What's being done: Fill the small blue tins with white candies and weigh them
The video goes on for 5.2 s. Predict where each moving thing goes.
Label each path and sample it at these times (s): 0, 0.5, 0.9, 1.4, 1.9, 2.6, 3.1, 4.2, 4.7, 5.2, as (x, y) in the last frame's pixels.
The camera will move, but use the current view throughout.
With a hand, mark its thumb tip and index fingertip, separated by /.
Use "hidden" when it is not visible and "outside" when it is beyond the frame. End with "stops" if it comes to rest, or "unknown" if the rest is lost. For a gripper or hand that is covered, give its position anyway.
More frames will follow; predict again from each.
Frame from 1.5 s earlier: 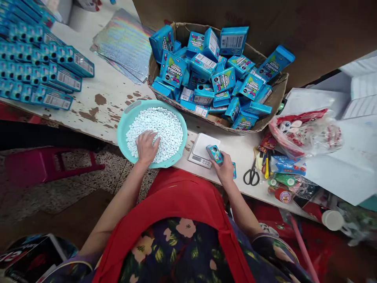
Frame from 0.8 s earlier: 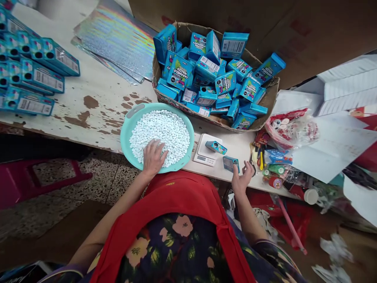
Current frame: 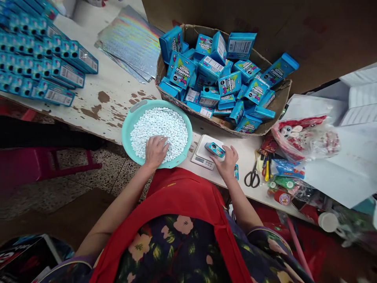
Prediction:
small blue candy tin: (215, 149) (197, 139) (154, 117) (111, 96) stops
small blue candy tin: (236, 171) (236, 171) (236, 171) (219, 153) (176, 139) (171, 142) (172, 142) (214, 150) stops
left hand: (169, 144)/(169, 139) (189, 140)/(191, 128) unknown
right hand: (213, 155)/(222, 148) (204, 149)/(213, 131) (228, 175)/(244, 171) (218, 155)/(224, 149) (173, 143)/(174, 133) (168, 146)/(170, 137) (168, 148)/(174, 138) (213, 190)/(212, 190) unknown

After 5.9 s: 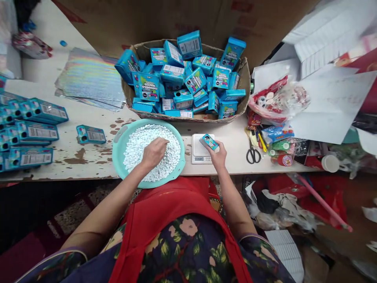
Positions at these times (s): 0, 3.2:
small blue candy tin: (210, 143) (97, 127)
left hand: (166, 144)/(170, 143) (95, 128)/(79, 121)

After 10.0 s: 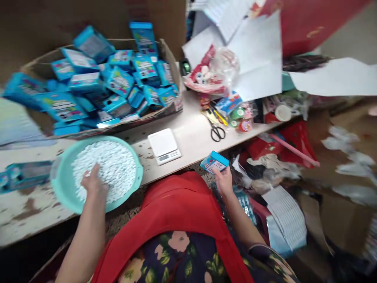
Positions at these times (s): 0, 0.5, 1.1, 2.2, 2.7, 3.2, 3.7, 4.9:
small blue candy tin: (214, 164) (191, 161) (187, 152) (97, 180) (100, 177) (103, 174) (91, 179) (96, 179)
left hand: (99, 167)/(95, 169) (82, 174)/(88, 174) (84, 165)/(89, 165) unknown
right hand: (213, 169)/(219, 163) (193, 164)/(195, 161) (186, 155)/(193, 150) (96, 188)/(97, 178) unknown

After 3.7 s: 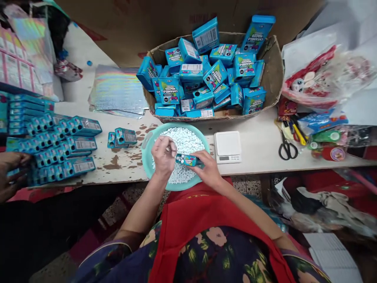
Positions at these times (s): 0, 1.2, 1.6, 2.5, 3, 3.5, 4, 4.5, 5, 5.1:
small blue candy tin: (186, 160) (190, 161) (192, 162) (193, 160) (191, 161) (195, 160) (211, 152) (238, 138) stops
left hand: (166, 137)/(169, 141) (170, 144)/(169, 147) (172, 143)/(171, 147) (172, 142)/(175, 150) (169, 145)/(171, 152) (169, 144)/(173, 147) (176, 140)/(176, 138) (195, 117)/(193, 109) (194, 116)/(197, 112) (192, 116)/(197, 113)
right hand: (189, 164)/(189, 155) (190, 165)/(190, 158) (191, 165)/(191, 157) (191, 165)/(193, 156) (192, 165)/(194, 156) (195, 165)/(197, 155) (215, 159)/(218, 148) (239, 142)/(242, 136) (256, 153)/(260, 147) (254, 155)/(257, 149)

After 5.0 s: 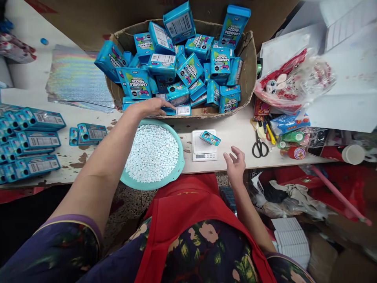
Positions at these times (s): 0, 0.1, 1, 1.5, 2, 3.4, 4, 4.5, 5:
small blue candy tin: (210, 138) (210, 138) (210, 138) (98, 127) (100, 122) stops
small blue candy tin: (169, 111) (169, 111) (227, 158) (233, 155) (211, 155) (190, 165) (220, 166) (218, 167) (197, 175)
left hand: (168, 114)/(172, 110) (166, 114)/(172, 111) (205, 143)/(209, 133) (105, 133)/(83, 128) (125, 129)/(122, 126) (171, 144)/(171, 145) (195, 133)/(198, 131) unknown
right hand: (226, 154)/(231, 148) (224, 155)/(229, 150) (226, 162)/(236, 154) (232, 155)/(244, 150) (209, 155)/(219, 149) (188, 157)/(190, 156) (226, 156)/(225, 157) (228, 159)/(223, 160) (205, 164)/(202, 165)

